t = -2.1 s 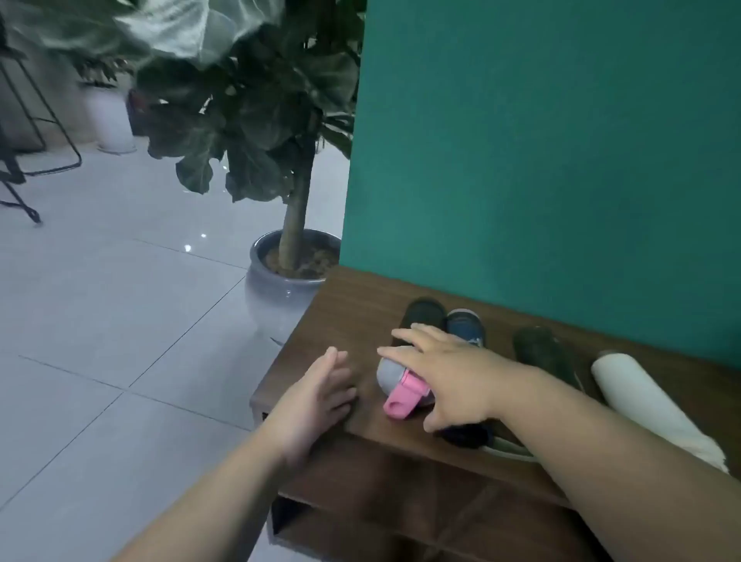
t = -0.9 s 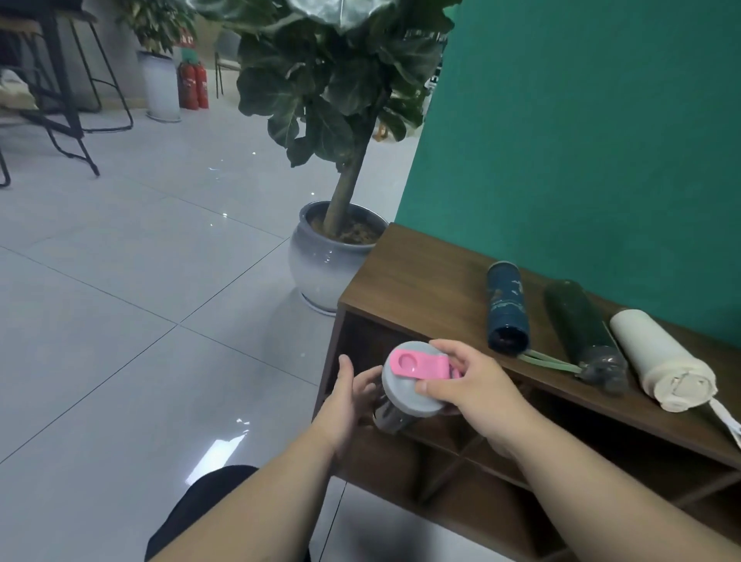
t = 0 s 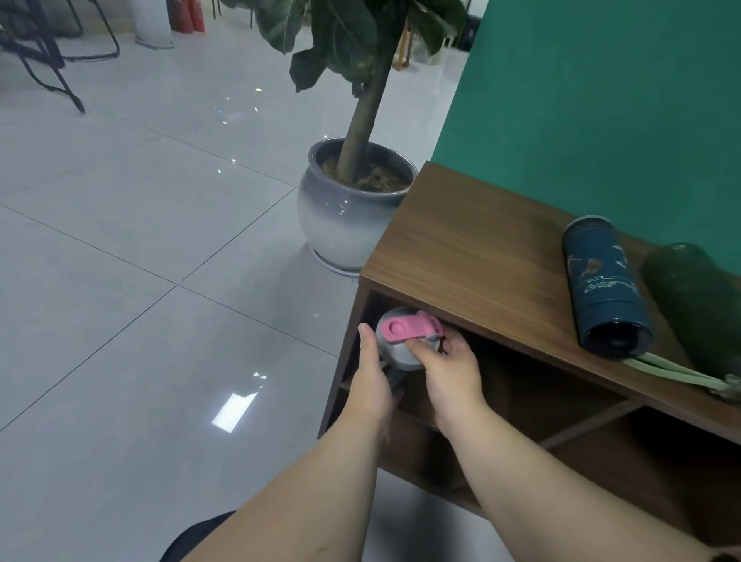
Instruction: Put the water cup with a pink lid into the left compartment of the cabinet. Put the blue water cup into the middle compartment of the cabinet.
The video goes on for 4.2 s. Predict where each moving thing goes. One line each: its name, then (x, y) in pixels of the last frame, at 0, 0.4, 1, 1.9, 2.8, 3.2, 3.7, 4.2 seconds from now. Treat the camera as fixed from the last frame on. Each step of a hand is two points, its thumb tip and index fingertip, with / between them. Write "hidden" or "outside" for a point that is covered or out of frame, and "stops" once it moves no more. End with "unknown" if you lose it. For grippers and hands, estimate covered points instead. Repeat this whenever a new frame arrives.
blue patterned thermos: (604, 286) (604, 286) (604, 286) (604, 286) (591, 277) (672, 432) (508, 456) (498, 395)
left hand: (369, 321)/(402, 328) (364, 318)/(402, 328) (365, 323)/(389, 327) (383, 337)/(408, 346) (486, 383)/(519, 387) (427, 361)/(467, 386) (487, 433)/(496, 458) (472, 380)/(485, 394)
right hand: (405, 342)/(420, 320) (400, 339)/(415, 315) (403, 344)/(413, 316) (461, 421)/(457, 385) (589, 325)/(644, 291) outside (483, 493)/(529, 445) (478, 402)/(509, 378)

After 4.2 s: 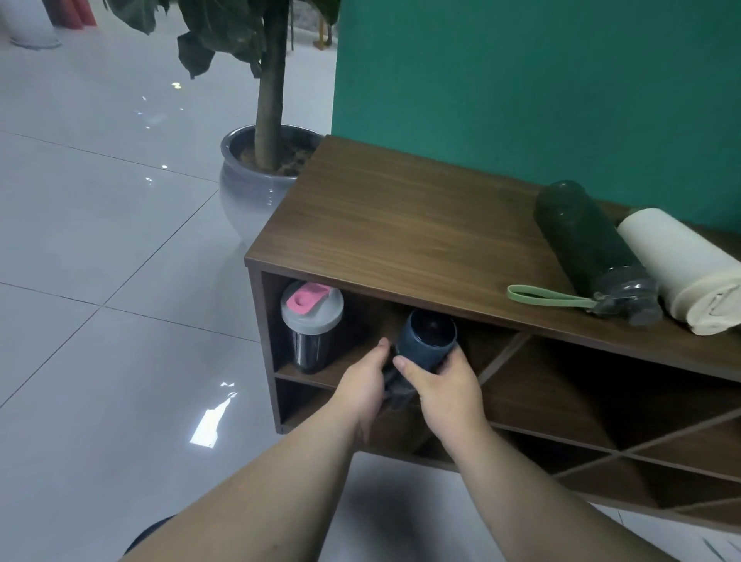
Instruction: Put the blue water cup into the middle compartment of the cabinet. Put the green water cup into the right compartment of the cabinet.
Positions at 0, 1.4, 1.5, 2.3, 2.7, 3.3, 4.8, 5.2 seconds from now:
green bottle with strap: (594, 251) (594, 251) (594, 251) (598, 249) outside (569, 399) (526, 374) (527, 376)
left hand: (387, 343)/(404, 355) (385, 330)/(405, 343) (395, 340)/(415, 356) (550, 328)/(553, 333) (535, 371)/(541, 370) (572, 391)/(546, 370) (507, 366)/(504, 375) (510, 383)/(496, 384)
right hand: (391, 363)/(422, 334) (403, 357)/(437, 333) (419, 370)/(434, 350) (613, 294)/(650, 261) outside (569, 407)/(609, 357) (526, 368)/(550, 349) (529, 393)/(571, 360)

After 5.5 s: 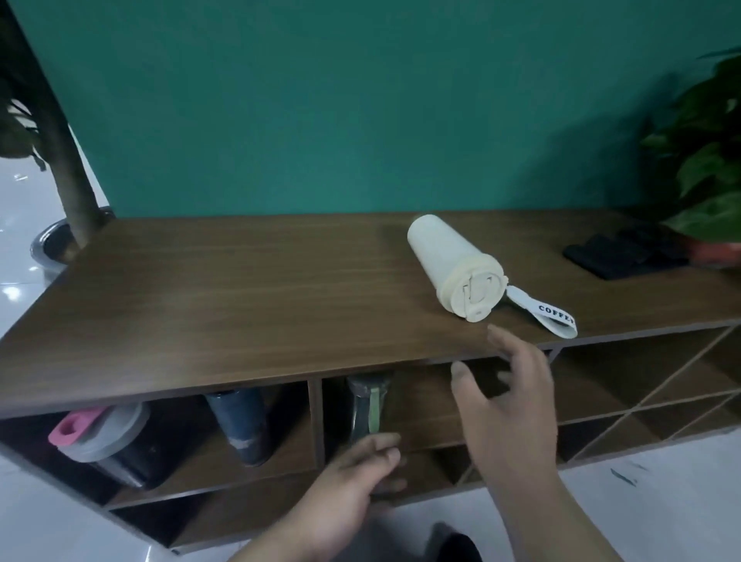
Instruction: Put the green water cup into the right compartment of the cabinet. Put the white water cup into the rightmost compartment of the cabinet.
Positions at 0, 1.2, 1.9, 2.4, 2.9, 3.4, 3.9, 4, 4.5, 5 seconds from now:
white coffee tumbler with strap: (456, 267) (514, 463) (457, 392) (459, 389) (461, 388) (463, 396) (463, 396) (463, 396) (456, 391) (457, 393)
left hand: (401, 450)/(406, 442) (485, 451)/(481, 439) (433, 380)/(448, 392) (435, 378)/(447, 385) (433, 380)/(449, 388) (417, 445)/(417, 457) (448, 423)/(429, 405) (456, 396)/(432, 379) (435, 378)/(463, 386) (438, 410)/(430, 402)
right hand: (452, 367)/(479, 329) (489, 472)/(555, 412) (440, 379)/(483, 358) (442, 377)/(476, 354) (440, 382)/(480, 353) (493, 448)/(484, 440) (494, 439)/(499, 405) (493, 430)/(495, 392) (474, 420)/(475, 361) (473, 441)/(476, 413)

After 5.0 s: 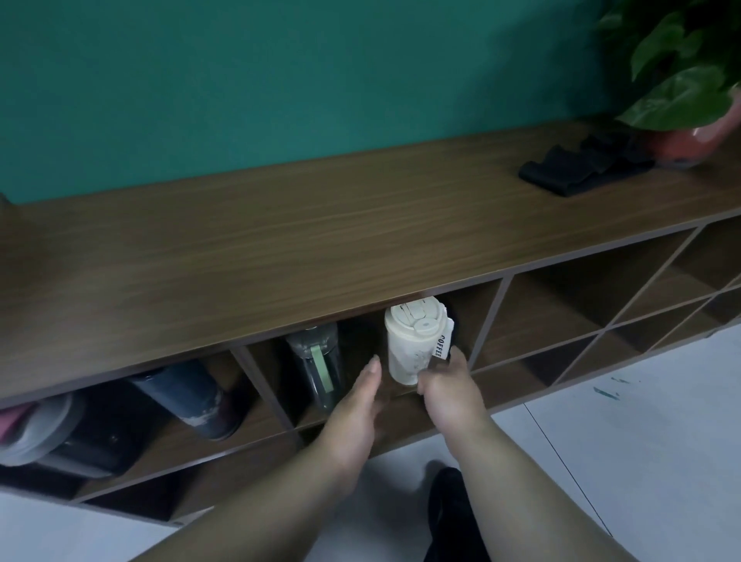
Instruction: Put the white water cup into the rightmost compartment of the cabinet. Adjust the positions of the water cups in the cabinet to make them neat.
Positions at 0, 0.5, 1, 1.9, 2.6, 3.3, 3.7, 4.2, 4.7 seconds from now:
shaker cup with gray and pink lid: (64, 437) (64, 437) (64, 437) (64, 437) (64, 437) (64, 437) (64, 437) (77, 424) (84, 421)
blue patterned thermos: (189, 396) (189, 396) (189, 396) (189, 396) (173, 401) (166, 395) stops
left hand: (380, 360)/(380, 352) (273, 357)/(283, 332) (272, 347)/(298, 339) (83, 421)/(113, 398) (126, 394)/(161, 389) (124, 415)/(154, 417) outside/(34, 470) (2, 445)/(57, 426) outside/(55, 429)
right hand: (427, 385)/(433, 356) (342, 380)/(341, 320) (331, 384)/(315, 324) (174, 450)/(204, 384) (143, 414)/(182, 358) (151, 449)/(187, 398) (41, 456)/(83, 407) (47, 422)/(73, 387) (46, 422)/(73, 390)

